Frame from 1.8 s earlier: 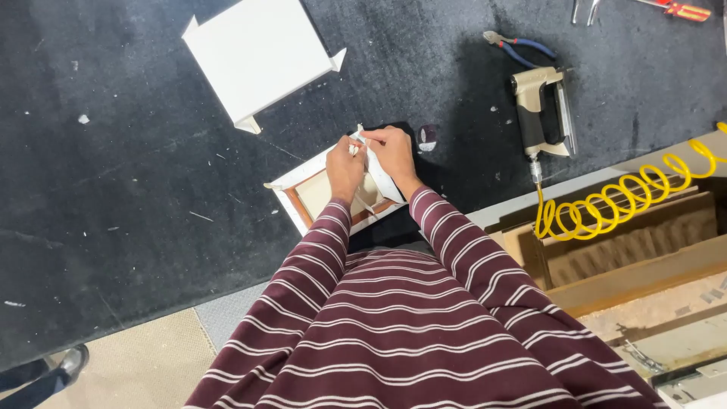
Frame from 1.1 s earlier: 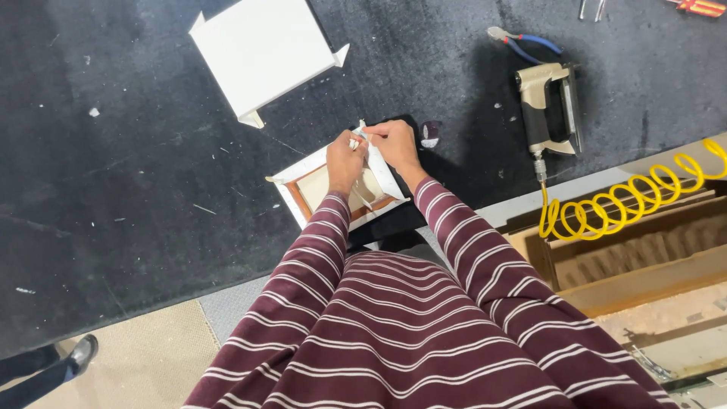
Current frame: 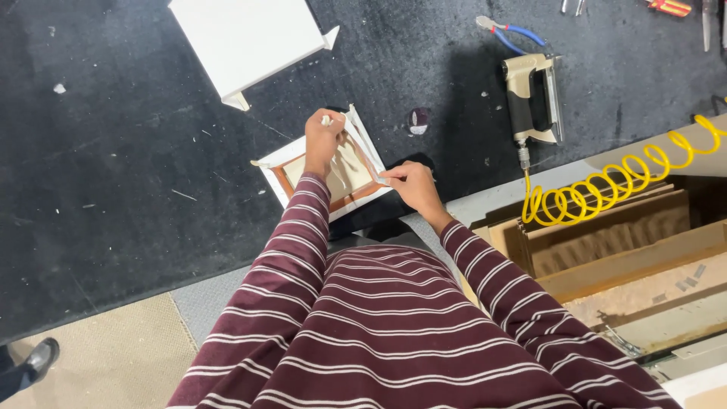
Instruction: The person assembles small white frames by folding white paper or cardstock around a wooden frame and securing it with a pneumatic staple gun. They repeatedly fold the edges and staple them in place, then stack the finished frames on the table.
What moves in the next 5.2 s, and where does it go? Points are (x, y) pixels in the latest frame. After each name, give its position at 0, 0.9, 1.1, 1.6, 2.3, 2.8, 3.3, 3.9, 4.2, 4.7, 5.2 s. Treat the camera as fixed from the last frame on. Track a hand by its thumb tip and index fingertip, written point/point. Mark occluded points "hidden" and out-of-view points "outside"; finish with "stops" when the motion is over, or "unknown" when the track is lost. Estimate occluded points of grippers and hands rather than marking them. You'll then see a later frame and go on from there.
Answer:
small wooden frame wrapped in white canvas: (329, 170) (306, 164) (310, 157) (306, 162) (308, 163) (308, 163) stops
small razor blade: (383, 178) (367, 174) (364, 173) (349, 101) (333, 92) (332, 98) (331, 104) (338, 139) (345, 162) (353, 186) (368, 171)
bunch of white canvas strips: (327, 120) (296, 106) (322, 102) (328, 102) (323, 99) (323, 100) (317, 103) (312, 100) (312, 100) (310, 98) (270, 169)
left hand: (342, 118)/(343, 122) (298, 119)/(294, 101) (330, 106)/(324, 101) (330, 104)/(327, 101) (327, 102)/(327, 101) (326, 105)/(328, 102) (328, 101)/(324, 103) (325, 94)/(321, 99) (323, 94)/(320, 98) (324, 93)/(320, 97) (264, 134)/(255, 131)
right hand: (389, 180)/(381, 172) (335, 224)/(329, 228) (365, 175)/(364, 169) (352, 105)/(354, 94) (334, 94)/(329, 81) (335, 96)/(330, 85) (336, 106)/(331, 97) (344, 142)/(336, 136) (350, 165)/(342, 160) (357, 187)/(351, 181) (371, 173)/(368, 168)

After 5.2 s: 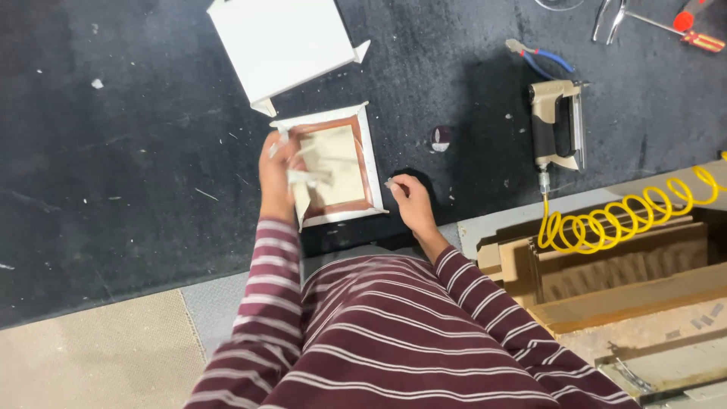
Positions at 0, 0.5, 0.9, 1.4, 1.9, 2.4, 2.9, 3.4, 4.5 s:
small wooden frame wrapped in white canvas: (329, 166) (328, 172) (323, 172) (323, 172) (323, 172) (323, 172) (323, 172) (323, 172) (349, 206)
small razor blade: (389, 183) (431, 169) (466, 157) (481, 135) stops
bunch of white canvas strips: (298, 176) (312, 144) (365, 228) (425, 215) (624, 202) outside hidden hidden hidden
left hand: (294, 142)/(287, 139) (322, 150)/(319, 132) (364, 162)/(367, 199) (422, 175)/(438, 152) (623, 246)/(679, 217) outside unknown
right hand: (392, 185)/(390, 180) (345, 228)/(341, 229) (466, 163)/(466, 157) (449, 197)/(409, 202) (588, 192)/(571, 182) outside outside outside (418, 201)/(424, 191)

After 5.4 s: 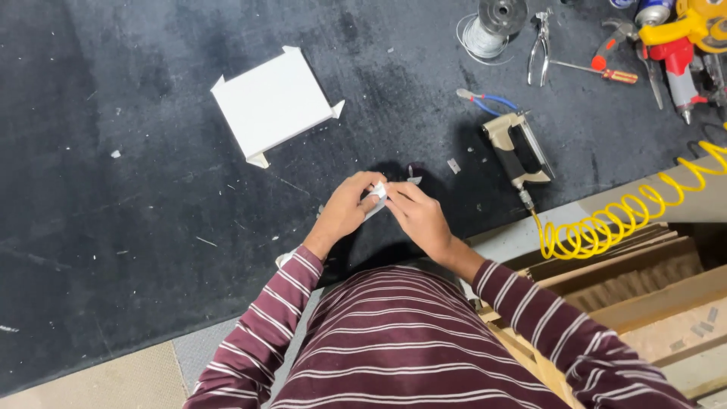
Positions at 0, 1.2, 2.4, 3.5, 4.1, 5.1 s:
small wooden frame wrapped in white canvas: (341, 227) (377, 234) (388, 233) (355, 257) (350, 271) (351, 271)
beige pneumatic staple gun: (518, 149) (518, 149) (518, 149) (513, 145) (500, 166) (471, 176)
left hand: (379, 198)/(385, 175) (406, 163)/(410, 158) (413, 164)/(417, 162) (440, 189)/(431, 190) (423, 190)/(416, 186) (421, 187)/(417, 177)
right hand: (386, 201)/(384, 190) (411, 173)/(410, 164) (417, 172)/(420, 168) (487, 163)/(511, 131) (503, 153)/(501, 163) (463, 162)/(469, 182)

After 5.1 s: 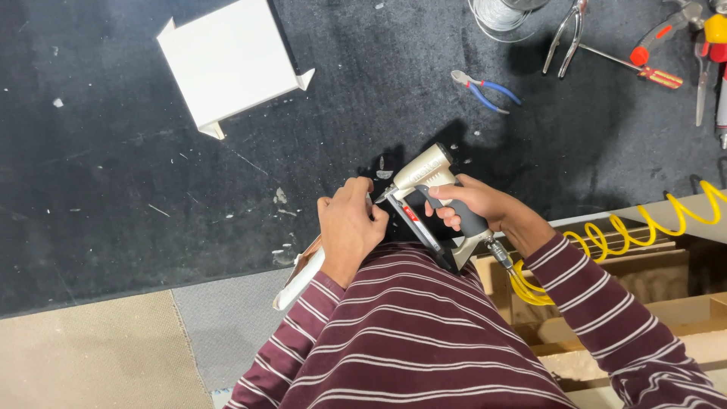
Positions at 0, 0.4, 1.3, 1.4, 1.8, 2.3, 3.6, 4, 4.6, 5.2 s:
small wooden frame wrapped in white canvas: (312, 259) (311, 260) (351, 215) (361, 209) (373, 213) (377, 206) (361, 220) (362, 222) (343, 233) (342, 234)
beige pneumatic staple gun: (435, 204) (432, 203) (479, 158) (507, 130) (521, 143) (527, 148) (527, 148) (527, 148) (523, 145) (508, 211)
left hand: (375, 212)/(372, 198) (376, 212)/(370, 202) (352, 226)/(344, 210) (350, 234)/(343, 212) (342, 233)/(348, 214) (379, 221)/(385, 201) (421, 205)/(425, 175) (423, 207)/(433, 191) (420, 189)/(412, 187) (422, 191)/(415, 188)
right hand: (425, 192)/(430, 213) (424, 189)/(428, 212) (474, 160)/(476, 165) (493, 151)/(508, 137) (489, 150)/(514, 126) (414, 192)/(416, 188) (414, 180)/(412, 181) (416, 190)/(417, 181) (492, 166)/(521, 132) (517, 191)/(517, 224)

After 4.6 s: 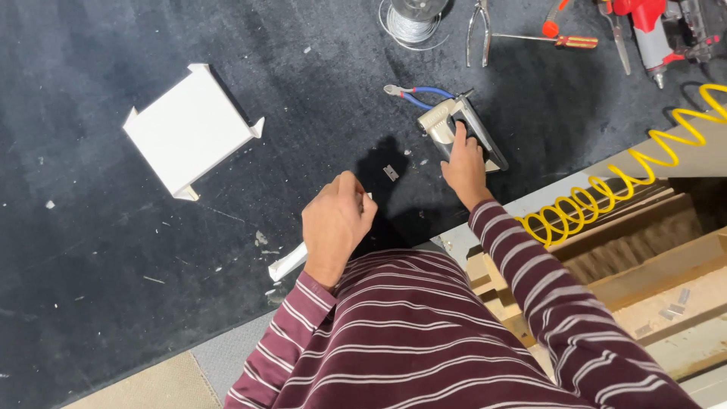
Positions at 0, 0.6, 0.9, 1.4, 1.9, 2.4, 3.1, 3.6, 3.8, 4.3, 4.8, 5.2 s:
small wooden frame wrapped in white canvas: (302, 254) (302, 256) (302, 256) (304, 254) (353, 202) (287, 231) (284, 247) (295, 258) (297, 262) (300, 247) stops
beige pneumatic staple gun: (461, 134) (432, 196) (427, 201) (424, 207) (455, 146) (454, 144) (451, 148) (451, 148) (451, 148) (451, 148) (453, 142) (424, 174)
left hand: (364, 198)/(357, 198) (367, 199)/(360, 197) (369, 202)/(362, 198) (373, 206)/(360, 182) (337, 222)/(325, 206) (225, 263)/(256, 239) (241, 277)/(264, 256) (265, 298)/(284, 270) (276, 301)/(289, 277) (325, 197)/(329, 204) (319, 202)/(327, 204) (315, 206)/(327, 203)
right hand: (445, 161)/(461, 124) (445, 177)/(455, 206) (437, 182)/(450, 208) (436, 190)/(431, 211) (452, 151)/(455, 155) (434, 155)/(454, 133) (332, 212)/(333, 215) (335, 222)/(334, 214) (325, 219)/(323, 208) (330, 219)/(323, 210) (432, 168)/(457, 133) (417, 171)/(424, 189)

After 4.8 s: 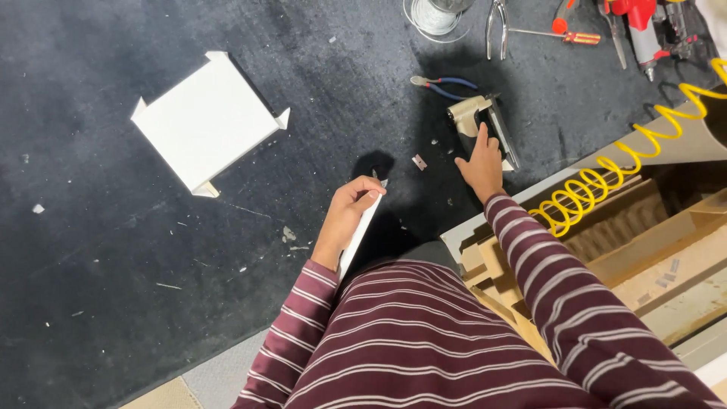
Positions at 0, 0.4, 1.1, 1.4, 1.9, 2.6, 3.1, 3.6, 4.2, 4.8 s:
small wooden frame wrapped in white canvas: (358, 235) (360, 237) (361, 246) (362, 245) (361, 244) (362, 234) (346, 229) (367, 236) (369, 243) (388, 245)
beige pneumatic staple gun: (482, 133) (476, 161) (424, 206) (420, 209) (418, 210) (483, 149) (496, 170) stops
left hand: (377, 191)/(385, 194) (375, 196)/(387, 193) (380, 200)/(391, 192) (380, 200)/(393, 192) (378, 201)/(392, 186) (349, 224)/(350, 198) (308, 249)/(300, 237) (351, 277)/(334, 269) (360, 286)/(340, 277) (416, 193)/(418, 198)
right hand: (460, 159)/(485, 124) (469, 158)/(475, 176) (420, 219)/(449, 232) (420, 219)/(447, 236) (428, 225)/(442, 237) (475, 169)/(491, 145) (414, 185)/(412, 177) (402, 197)/(407, 188) (400, 202)/(404, 191) (422, 210)/(417, 207)

